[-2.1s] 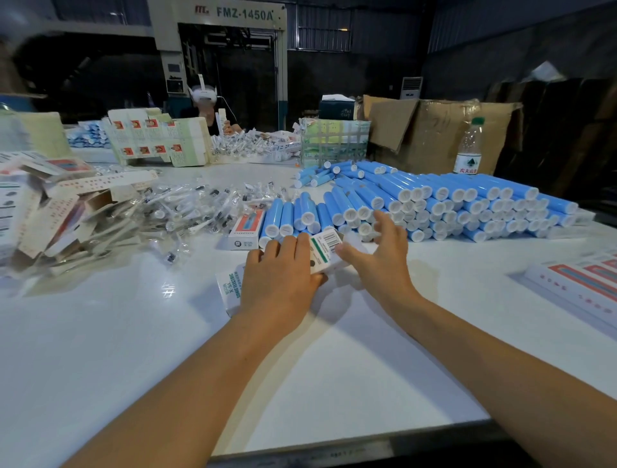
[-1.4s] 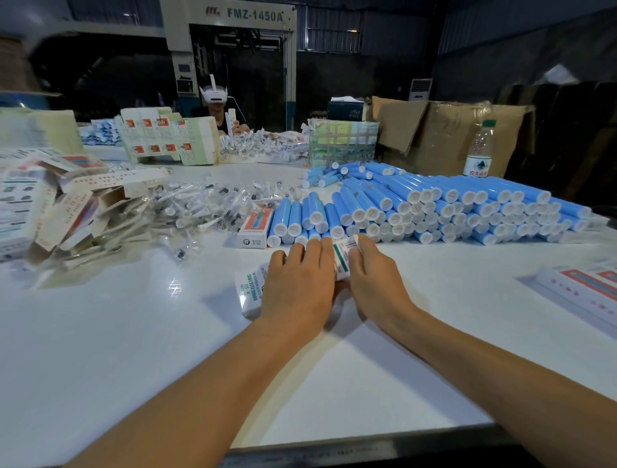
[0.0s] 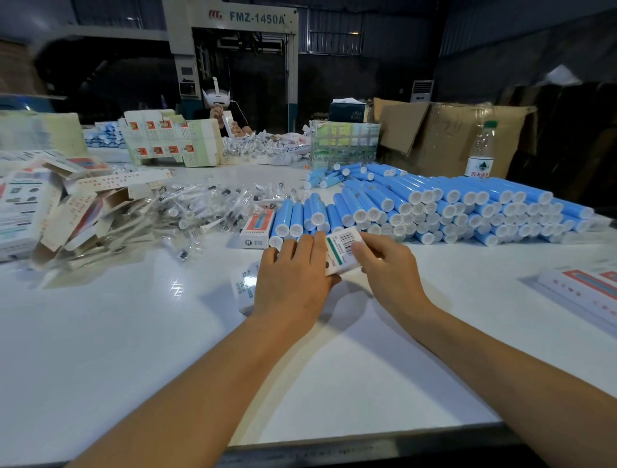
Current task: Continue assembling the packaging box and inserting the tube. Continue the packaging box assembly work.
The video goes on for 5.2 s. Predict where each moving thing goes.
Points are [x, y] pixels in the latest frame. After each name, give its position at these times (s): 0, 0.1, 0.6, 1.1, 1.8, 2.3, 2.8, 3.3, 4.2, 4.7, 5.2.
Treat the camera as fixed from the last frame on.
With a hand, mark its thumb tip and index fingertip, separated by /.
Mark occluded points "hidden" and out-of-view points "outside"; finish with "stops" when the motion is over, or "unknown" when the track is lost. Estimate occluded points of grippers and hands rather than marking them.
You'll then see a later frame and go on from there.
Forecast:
white printed packaging box: [297, 270] [297, 270] [295, 273] [293, 275] [291, 274] [303, 221] [293, 253] [341, 236] [616, 312] hidden hidden
left hand: [338, 268]/[316, 222] [336, 267]/[316, 221] [337, 269]/[315, 223] [338, 272]/[316, 228] [337, 266]/[312, 223] [323, 215]/[315, 207] [269, 216]/[290, 224] [286, 232]/[306, 263] [304, 254]/[314, 273] [313, 262]/[315, 279] unknown
right hand: [356, 242]/[348, 250] [355, 241]/[355, 244] [355, 243]/[352, 247] [354, 245]/[349, 246] [354, 243]/[360, 259] [345, 240]/[348, 216] [305, 280]/[311, 226] [357, 251]/[346, 222] [563, 294]/[560, 277] [334, 271]/[334, 286] unknown

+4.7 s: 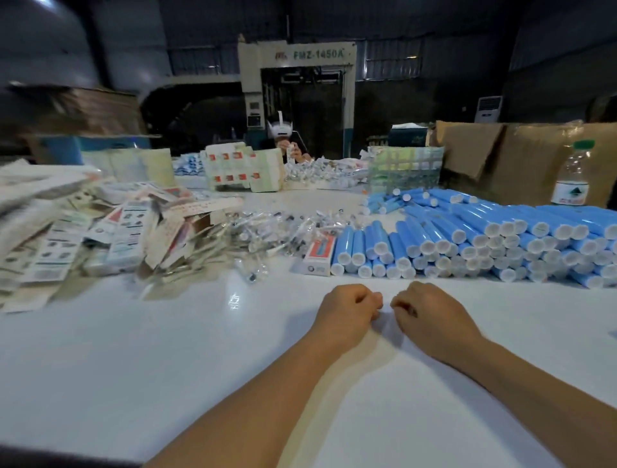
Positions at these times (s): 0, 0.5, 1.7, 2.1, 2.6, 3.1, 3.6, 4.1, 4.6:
white printed packaging box: hidden outside hidden [369, 306] [408, 284] [352, 296] [349, 311] [353, 310] [353, 298]
blue tube with white cap: hidden hidden hidden hidden hidden hidden hidden [379, 204] [490, 268]

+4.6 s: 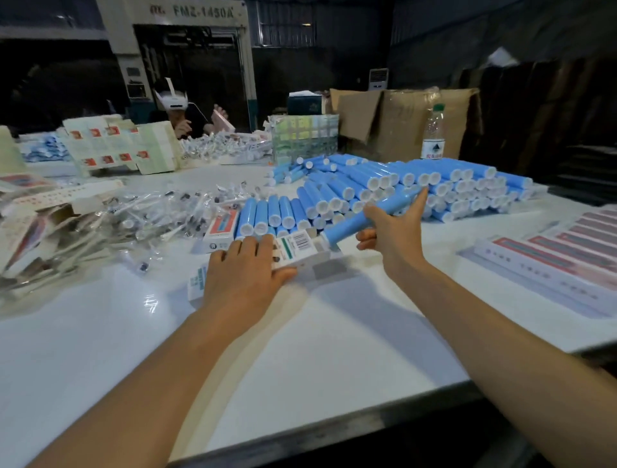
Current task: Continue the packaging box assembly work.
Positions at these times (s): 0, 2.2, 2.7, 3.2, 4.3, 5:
white printed packaging box: [255, 265] [267, 272] [243, 268] [266, 272] [248, 265] [260, 269]
small part in clear wrapper: hidden hidden [329, 235] [323, 249] hidden hidden
left hand: [295, 261]/[269, 231] [293, 271]/[273, 241] [280, 258]/[249, 232] [305, 276]/[280, 235] [284, 255]/[250, 223] [296, 260]/[269, 223]
right hand: [366, 209]/[424, 190] [284, 196]/[270, 162] [356, 233]/[337, 228] [326, 243]/[318, 241] [333, 238]/[324, 240] [316, 249]/[313, 226]

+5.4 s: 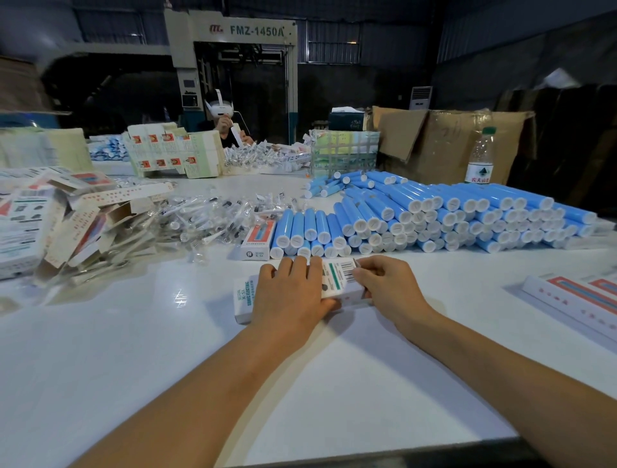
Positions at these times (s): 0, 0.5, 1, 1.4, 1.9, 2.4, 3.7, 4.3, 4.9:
right hand: [355, 269]/[347, 270] [358, 275]/[347, 275] [348, 261]/[355, 257] [351, 264]/[350, 275] [358, 252]/[340, 264] [358, 258]/[342, 262] [355, 270]/[350, 273] [355, 264]/[361, 279] [353, 270]/[352, 277]

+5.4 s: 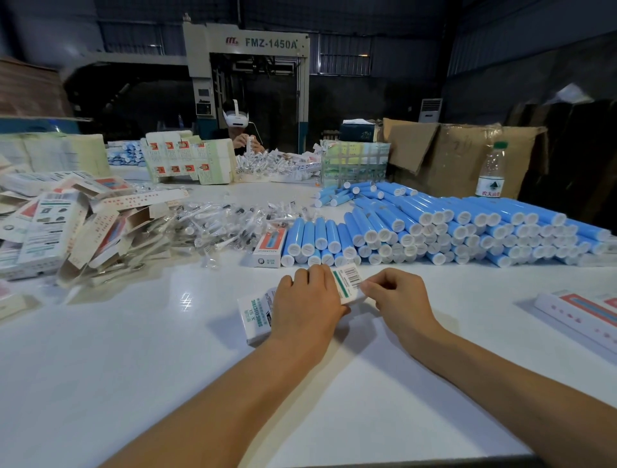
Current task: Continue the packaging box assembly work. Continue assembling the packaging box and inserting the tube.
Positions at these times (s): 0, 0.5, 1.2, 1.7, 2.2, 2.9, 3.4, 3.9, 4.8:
white printed packaging box: [301, 302] [318, 272] [409, 264] outside [610, 327] stops
white printed packaging box: [10, 303] [10, 303] [10, 303] [10, 303] [10, 303] [10, 303] hidden hidden [314, 265]
left hand: [346, 294]/[320, 252] [298, 229]/[320, 234] [303, 260]/[313, 269] unknown
right hand: [363, 285]/[362, 293] [347, 269]/[349, 246] [421, 282]/[412, 248] outside [365, 276]/[359, 280] unknown

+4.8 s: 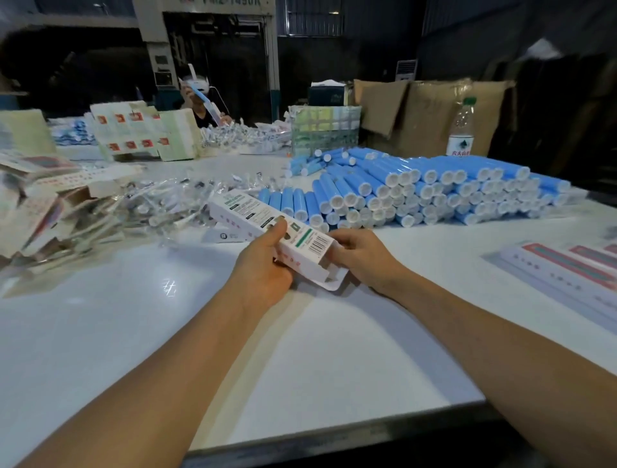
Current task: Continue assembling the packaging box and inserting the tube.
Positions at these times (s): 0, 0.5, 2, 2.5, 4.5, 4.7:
white printed packaging box: [275, 234] [283, 261] [285, 256] [288, 258] hidden [297, 271]
small part in clear wrapper: hidden hidden hidden hidden [185, 170] [312, 163]
left hand: [294, 224]/[283, 221] [327, 280]/[317, 223] [328, 246]/[303, 212] [330, 249]/[305, 214] unknown
right hand: [324, 251]/[312, 246] [337, 245]/[322, 247] [394, 196]/[449, 160] [362, 217]/[352, 235] [180, 152]/[179, 148] [327, 147]/[329, 137]

